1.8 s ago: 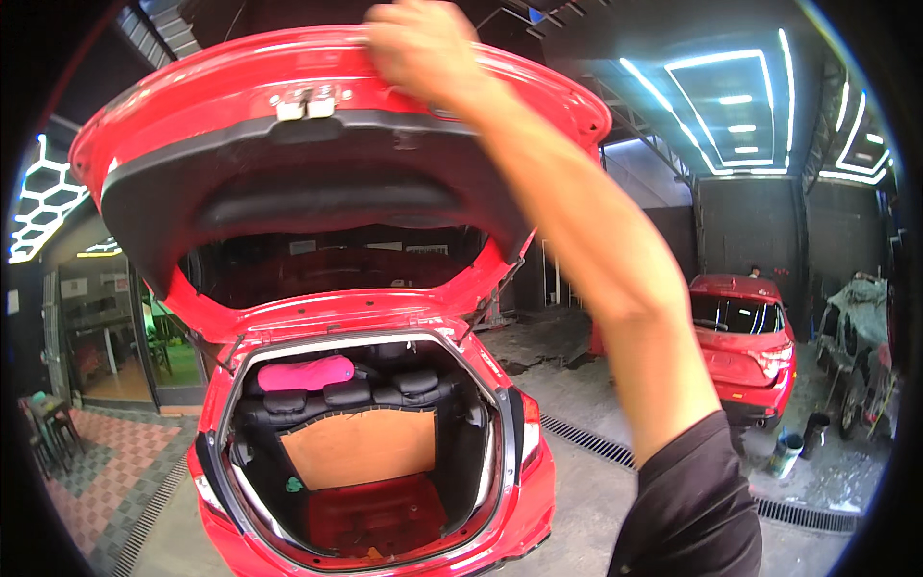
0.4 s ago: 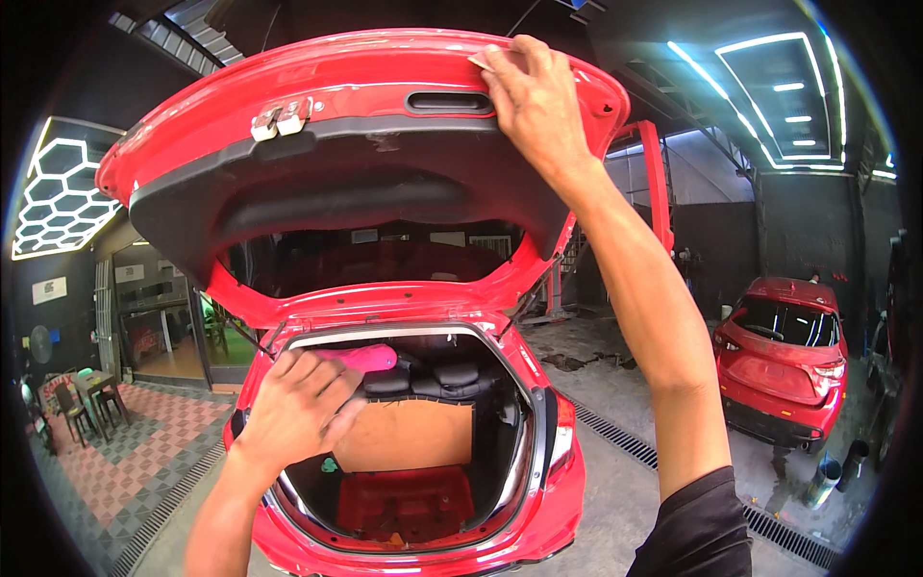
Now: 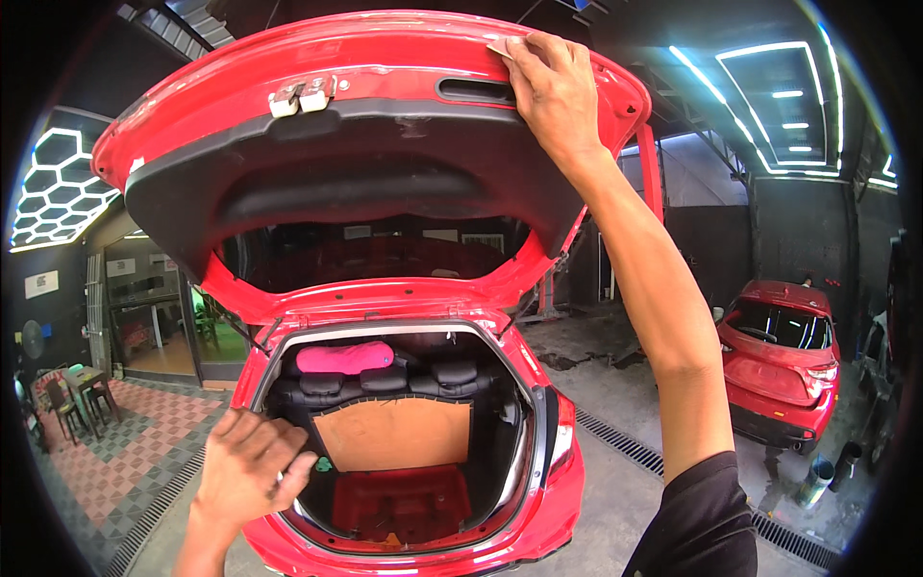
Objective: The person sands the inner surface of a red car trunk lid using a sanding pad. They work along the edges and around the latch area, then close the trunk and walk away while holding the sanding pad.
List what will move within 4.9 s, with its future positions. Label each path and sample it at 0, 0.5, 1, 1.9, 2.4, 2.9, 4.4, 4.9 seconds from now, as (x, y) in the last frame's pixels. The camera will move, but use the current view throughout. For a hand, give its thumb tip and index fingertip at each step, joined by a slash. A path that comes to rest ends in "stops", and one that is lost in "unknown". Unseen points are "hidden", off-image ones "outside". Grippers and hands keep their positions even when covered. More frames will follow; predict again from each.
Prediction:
round sanding disc: (500, 49) (415, 38) (476, 51) (593, 220) (555, 477) outside hidden hidden
red car trunk lid: (363, 162) (363, 162) (363, 162) (382, 166) (396, 167) (455, 307) (442, 525) (387, 438)
left hand: (315, 451)/(304, 433) (321, 438)/(305, 423) (265, 444)/(247, 435) (375, 78)/(377, 17) (402, 39)/(383, 22) (362, 415)/(292, 344) outside outside
right hand: (489, 58)/(486, 41) (440, 51)/(429, 37) (487, 63)/(473, 46) (590, 238)/(601, 210) (535, 475)/(544, 466) outside outside outside

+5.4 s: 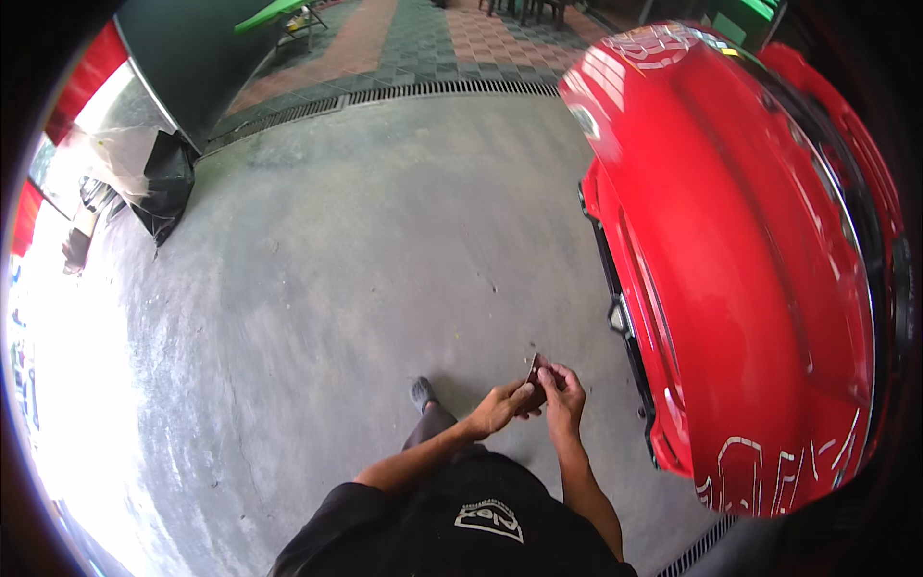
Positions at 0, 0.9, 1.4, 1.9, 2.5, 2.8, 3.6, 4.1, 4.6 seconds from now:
round sanding disc: (535, 381) (381, 191) (387, 104) (349, 71) (333, 41) (331, 26) (312, 15) (283, 23) (237, 55)
left hand: (527, 385)/(536, 388) (371, 198)/(379, 203) (375, 108)/(380, 116) (349, 67)/(353, 74) (331, 43)/(333, 49) (327, 28)/(329, 34) (313, 16)/(312, 17) (278, 26)/(283, 28) (231, 55)/(232, 60)
right hand: (545, 370)/(549, 364) (378, 178)/(379, 184) (382, 96)/(387, 104) (350, 66)/(353, 63) (334, 36)/(333, 42) (328, 23)/(329, 26) (311, 13)/(311, 16) (286, 19)/(287, 21) (235, 54)/(234, 57)

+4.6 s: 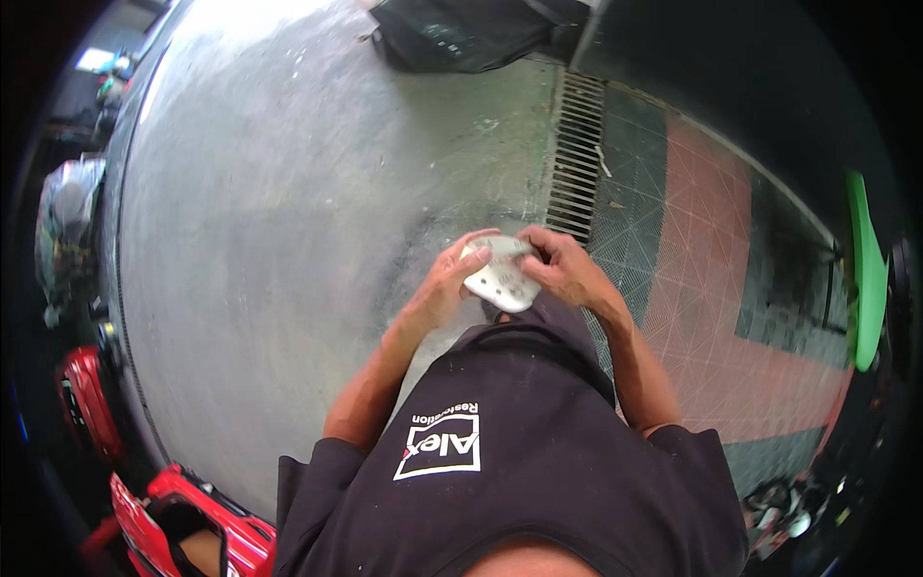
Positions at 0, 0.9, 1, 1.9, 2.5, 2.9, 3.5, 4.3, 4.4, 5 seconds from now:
round sanding disc: (502, 271) (219, 65) (213, 58) outside outside outside hidden hidden hidden hidden
left hand: (485, 248)/(498, 238) (217, 76)/(208, 78) (215, 65)/(204, 67) outside outside outside unknown
right hand: (524, 255)/(514, 248) (214, 68)/(224, 67) (212, 57)/(220, 61) outside outside unknown

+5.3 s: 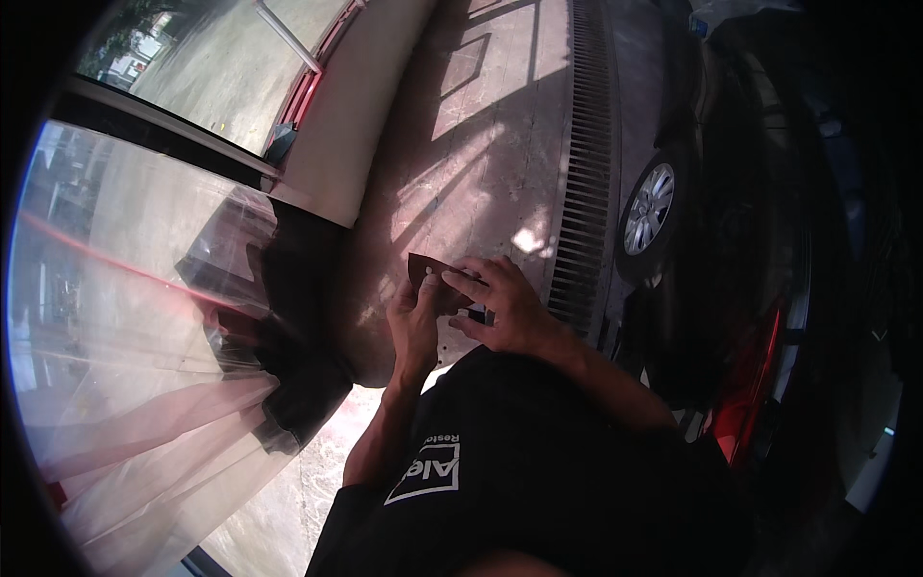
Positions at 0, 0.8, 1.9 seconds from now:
round sanding disc: (437, 284) outside outside
left hand: (432, 280)/(442, 274) outside outside
right hand: (464, 319)/(454, 280) outside outside

